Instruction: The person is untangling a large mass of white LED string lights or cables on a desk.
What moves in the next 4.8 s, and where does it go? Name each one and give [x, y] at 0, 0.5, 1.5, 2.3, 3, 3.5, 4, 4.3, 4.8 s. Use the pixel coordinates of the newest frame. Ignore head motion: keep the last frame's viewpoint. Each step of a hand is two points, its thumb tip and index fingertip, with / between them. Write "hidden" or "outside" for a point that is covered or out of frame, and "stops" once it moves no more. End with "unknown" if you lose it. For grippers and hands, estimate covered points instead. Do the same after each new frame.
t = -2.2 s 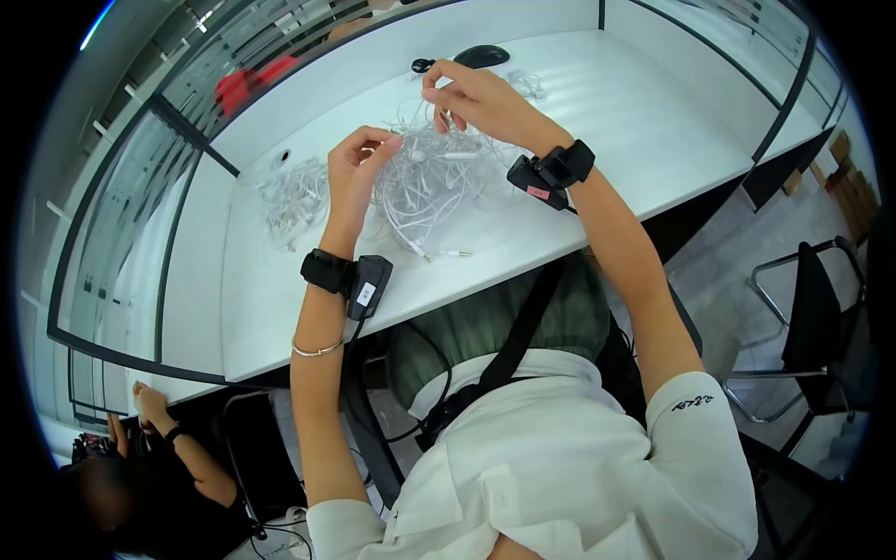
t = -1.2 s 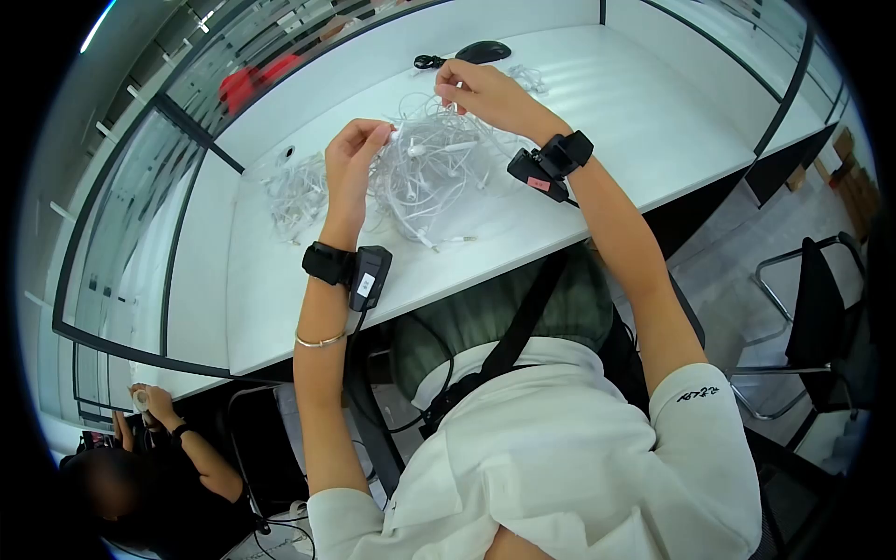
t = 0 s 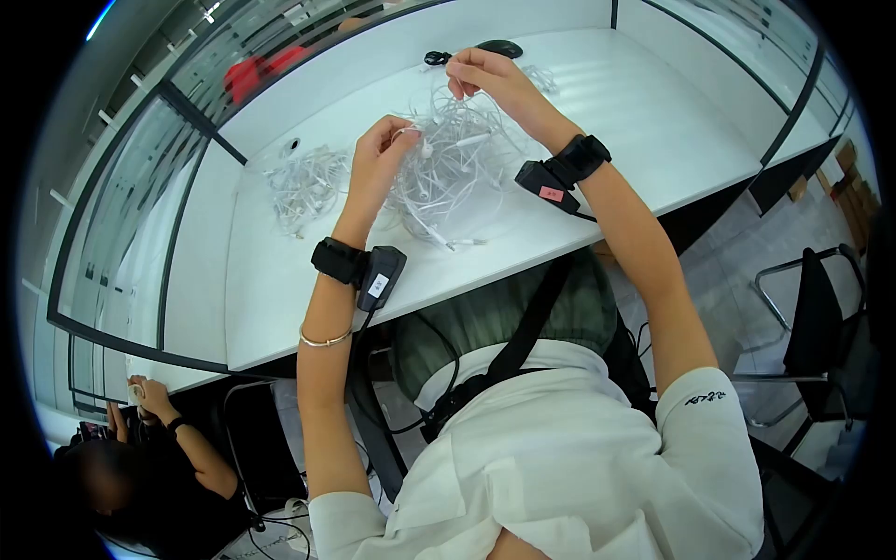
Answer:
left hand: [416, 132]/[417, 133] [393, 123]/[399, 127] [432, 148]/[417, 133] [423, 145]/[417, 137] [442, 154]/[429, 136] [420, 144]/[410, 137] [439, 151]/[429, 145] [440, 155]/[435, 144] [441, 157]/[437, 126]
right hand: [451, 67]/[448, 80] [452, 76]/[445, 58] [432, 101]/[440, 119] [450, 137]/[451, 136] [444, 111]/[445, 115] [449, 94]/[449, 97] [454, 100]/[456, 102] [458, 103]/[461, 106] [455, 113]/[457, 111]

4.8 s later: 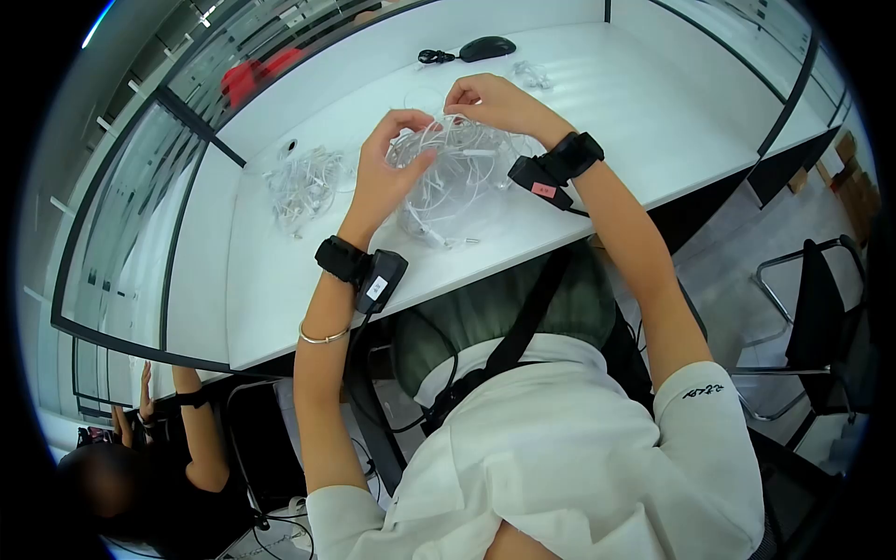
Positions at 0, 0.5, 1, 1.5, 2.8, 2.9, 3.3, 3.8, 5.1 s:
large tangle of white earphone cables: [448, 171] [447, 179] [445, 175] [446, 173] [449, 165] [445, 165] [426, 155] [436, 163] [442, 170]
left hand: [433, 154]/[429, 123] [438, 140]/[426, 127] [433, 139]/[414, 139] [427, 135]/[412, 135] [410, 138]/[420, 145] [420, 132]/[424, 147] [376, 119]/[381, 134] [386, 145]/[406, 125] [428, 141]/[422, 139]
right hand: [447, 110]/[450, 108] [430, 111]/[433, 112] [424, 106]/[427, 103] [426, 101]/[428, 100] [465, 57]/[461, 53] [465, 56]/[461, 53] [449, 86]/[445, 85] [453, 110]/[439, 87] [433, 99]/[423, 91]

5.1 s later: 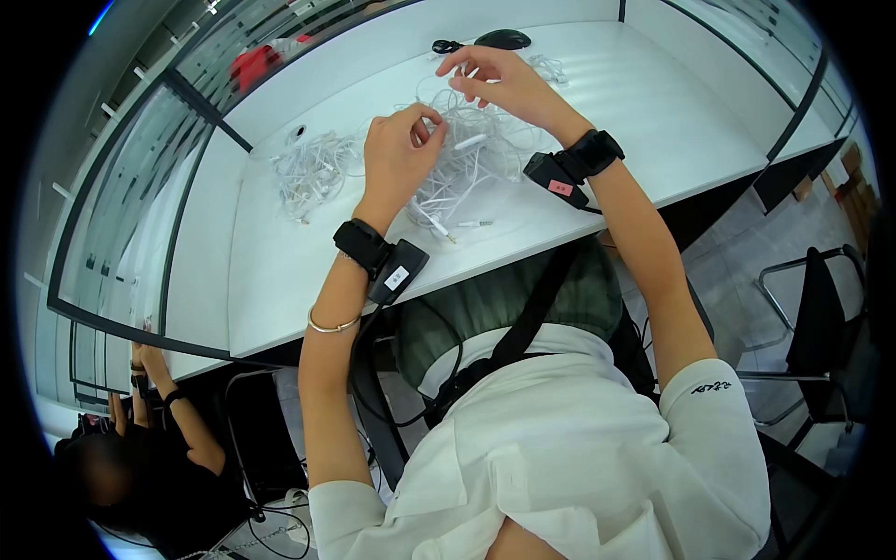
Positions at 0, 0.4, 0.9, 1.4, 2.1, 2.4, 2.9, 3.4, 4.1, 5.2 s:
large tangle of white earphone cables: [456, 157] [457, 154] [456, 161] [456, 162] [455, 165] [455, 167] [453, 168] [455, 164] [443, 155] [441, 135]
left hand: [443, 128]/[437, 125] [427, 129]/[434, 122] [424, 133]/[436, 118] [431, 111]/[432, 110] [437, 121]/[433, 109] [430, 117]/[433, 110] [423, 113]/[430, 110] [417, 110]/[420, 105] [356, 96]/[357, 91] [389, 110]/[391, 101]
right hand: [452, 85]/[441, 77] [454, 71]/[438, 67] [444, 90]/[435, 87] [445, 94]/[439, 81] [443, 110]/[447, 103] [445, 112]/[450, 104] [439, 112]/[430, 112] [440, 120]/[441, 114] [450, 89]/[445, 98] [468, 205]/[420, 190]

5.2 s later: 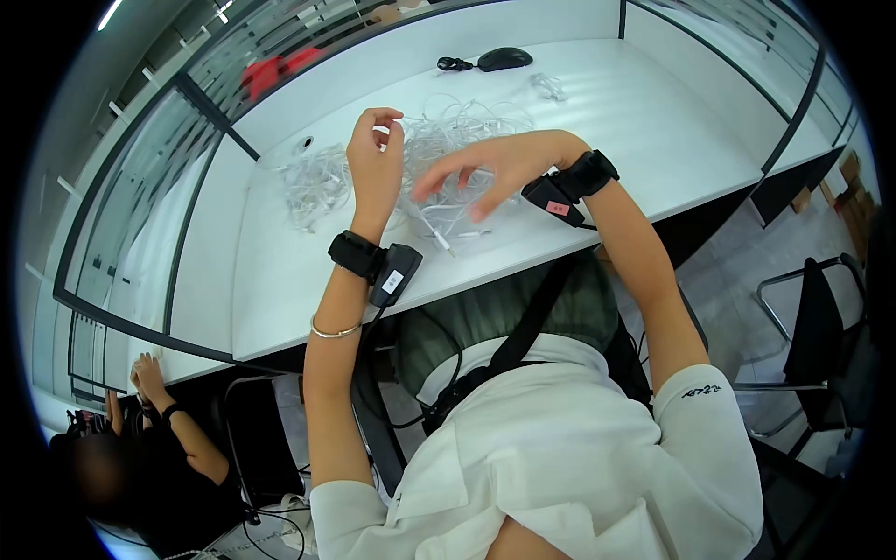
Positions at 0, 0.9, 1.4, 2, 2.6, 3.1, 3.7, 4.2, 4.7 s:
large tangle of white earphone cables: [445, 151] [469, 120] [455, 136] [449, 164] [448, 173] [471, 165] [458, 165] [468, 169] [469, 170]
left hand: [395, 126]/[398, 117] [420, 124]/[422, 117] [373, 114]/[380, 112] [381, 131]/[395, 131] [387, 121]/[392, 137] [435, 142]/[438, 138] [435, 133]/[404, 158] [430, 166]/[461, 161] [452, 164]/[437, 168]
right hand: [469, 218]/[424, 203] [495, 51]/[488, 51] [482, 76]/[476, 79] [448, 150]/[445, 147] [459, 171]/[460, 166] [479, 62]/[476, 65] [544, 33]/[541, 35] [540, 36]/[534, 38] [532, 38]/[526, 41]

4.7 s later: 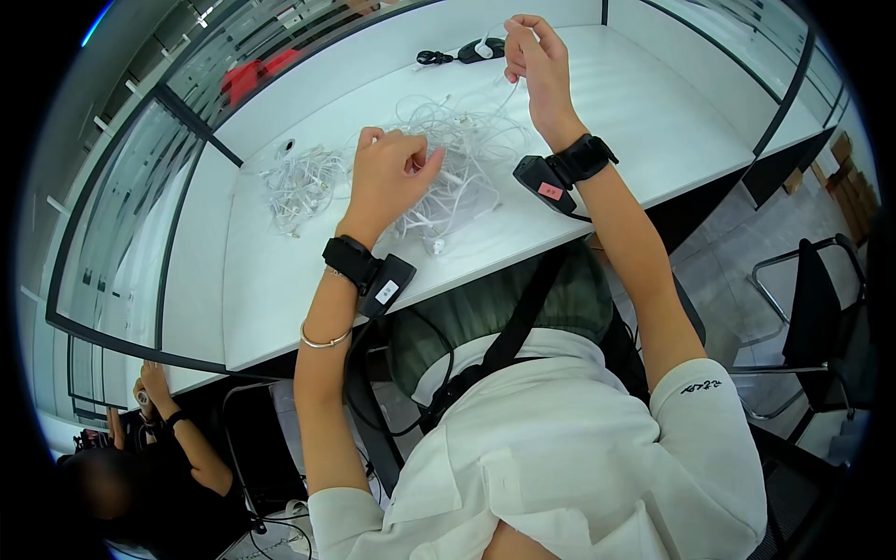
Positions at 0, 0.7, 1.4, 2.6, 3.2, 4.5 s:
large tangle of white earphone cables: [451, 165] [445, 164] [425, 153] [431, 165] stops
left hand: [434, 159]/[418, 164] [442, 168]/[450, 149] [405, 139]/[404, 119] [442, 162]/[441, 144] [422, 137]/[409, 126] [414, 147]/[406, 139]
right hand: [510, 25]/[505, 29] [537, 15]/[530, 15] [535, 13]/[525, 16] [417, 107]/[404, 123] [428, 115]/[426, 119] [435, 141]/[427, 133]

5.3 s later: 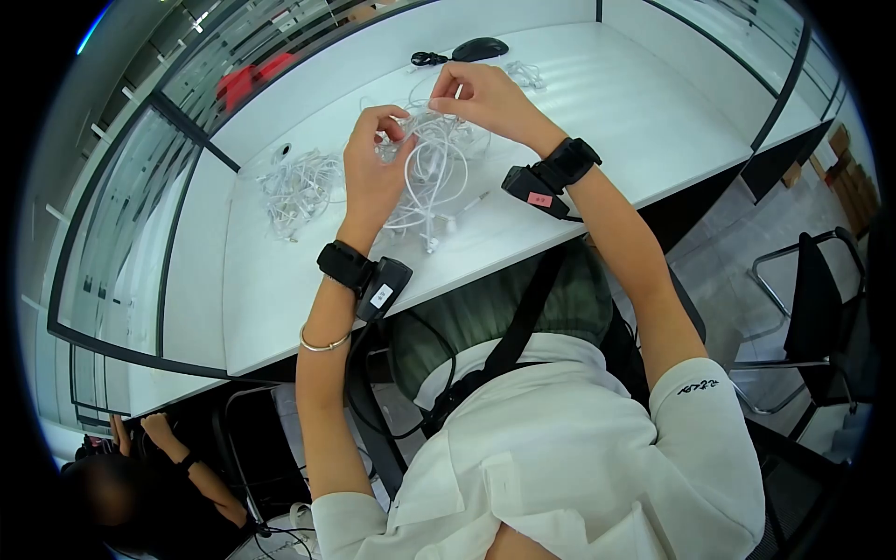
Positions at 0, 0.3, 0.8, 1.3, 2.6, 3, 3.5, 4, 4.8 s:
large tangle of white earphone cables: [431, 161] [431, 162] [426, 169] [424, 154] [415, 146] [419, 146] [412, 145] stops
left hand: [416, 137]/[405, 121] [414, 139]/[406, 126] [416, 144]/[407, 130] [412, 136]/[395, 128] [377, 120]/[374, 109] [393, 126]/[392, 117] [376, 129]/[368, 124] [366, 131]/[363, 129] [366, 131]/[367, 127]
right hand: [433, 105]/[441, 99] [430, 117]/[431, 107] [435, 144]/[424, 131] [436, 79]/[427, 94] [479, 42]/[467, 21] [478, 53]/[466, 26] [470, 49]/[445, 61] [444, 97]/[438, 84] [461, 99]/[453, 109]

